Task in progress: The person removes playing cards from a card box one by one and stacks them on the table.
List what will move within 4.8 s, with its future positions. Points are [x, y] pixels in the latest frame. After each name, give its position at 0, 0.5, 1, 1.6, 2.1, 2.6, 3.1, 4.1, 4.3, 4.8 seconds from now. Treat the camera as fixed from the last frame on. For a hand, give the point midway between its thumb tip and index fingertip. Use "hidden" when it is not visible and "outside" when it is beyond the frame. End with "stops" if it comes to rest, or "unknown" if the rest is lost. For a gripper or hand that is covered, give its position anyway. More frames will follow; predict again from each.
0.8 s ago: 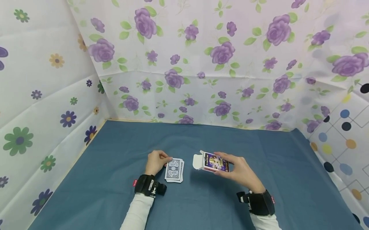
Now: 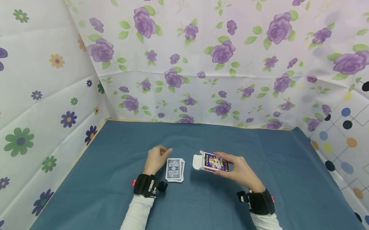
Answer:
blue-backed playing card: hidden hidden hidden [193, 160] [179, 154] [172, 166] [174, 169] [177, 173] stops
left hand: [170, 151] [197, 163] [196, 165] [184, 156] [169, 148] [166, 155] [167, 158] [182, 155] [194, 162] [197, 166]

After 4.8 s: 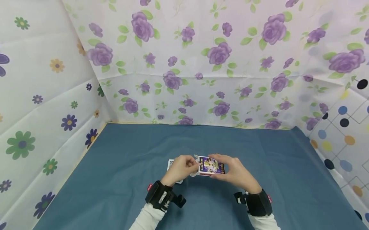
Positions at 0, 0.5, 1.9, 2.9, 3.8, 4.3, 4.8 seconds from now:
blue-backed playing card: hidden hidden [170, 163] [178, 168] stops
left hand: [196, 166] [195, 168] [164, 153] [168, 161] [197, 163] [196, 167] [193, 165]

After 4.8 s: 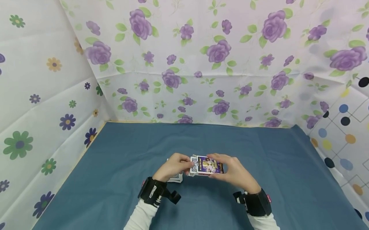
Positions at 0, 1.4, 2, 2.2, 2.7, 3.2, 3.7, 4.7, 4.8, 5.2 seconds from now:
blue-backed playing card: [194, 164] [171, 160] [172, 168] [172, 168] stops
blue-backed playing card: hidden hidden hidden hidden hidden hidden hidden [192, 158] [191, 158] [179, 158]
left hand: [192, 165] [165, 149] [166, 158] [166, 159] [166, 160] [188, 159] [198, 165] [181, 158] [179, 156] [167, 152]

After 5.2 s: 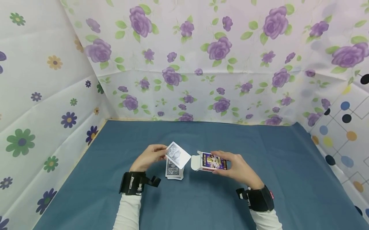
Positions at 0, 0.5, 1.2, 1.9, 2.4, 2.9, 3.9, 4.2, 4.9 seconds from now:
blue-backed playing card: [178, 155] [172, 163] stops
blue-backed playing card: hidden hidden hidden hidden hidden hidden [196, 160] [194, 157] [177, 157]
left hand: [167, 149] [165, 154] [167, 154] [177, 150] [196, 163] [195, 165] [195, 160] [186, 157] [168, 149]

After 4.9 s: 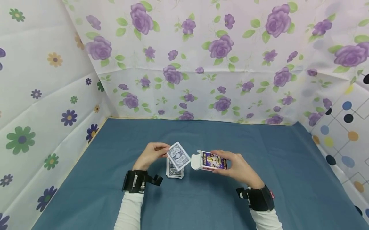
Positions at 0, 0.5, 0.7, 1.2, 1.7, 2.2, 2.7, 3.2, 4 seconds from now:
blue-backed playing card: [179, 156] [173, 164] [173, 165] [174, 165] [175, 167] [175, 167] [175, 167] [175, 167] hidden
blue-backed playing card: hidden hidden hidden hidden hidden hidden [193, 159] [190, 157] [172, 163]
left hand: [168, 147] [168, 151] [167, 151] [166, 152] [193, 159] [197, 163] [188, 158] [180, 155] [166, 151]

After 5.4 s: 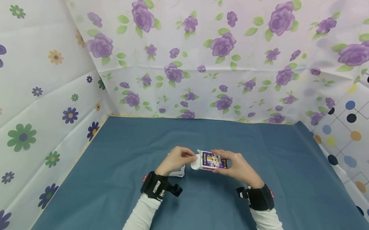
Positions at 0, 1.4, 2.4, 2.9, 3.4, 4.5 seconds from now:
blue-backed playing card: hidden [195, 157] [172, 162] [174, 163] [174, 168] [174, 168]
left hand: [193, 157] [189, 155] [166, 151] [167, 155] [187, 152] [181, 152]

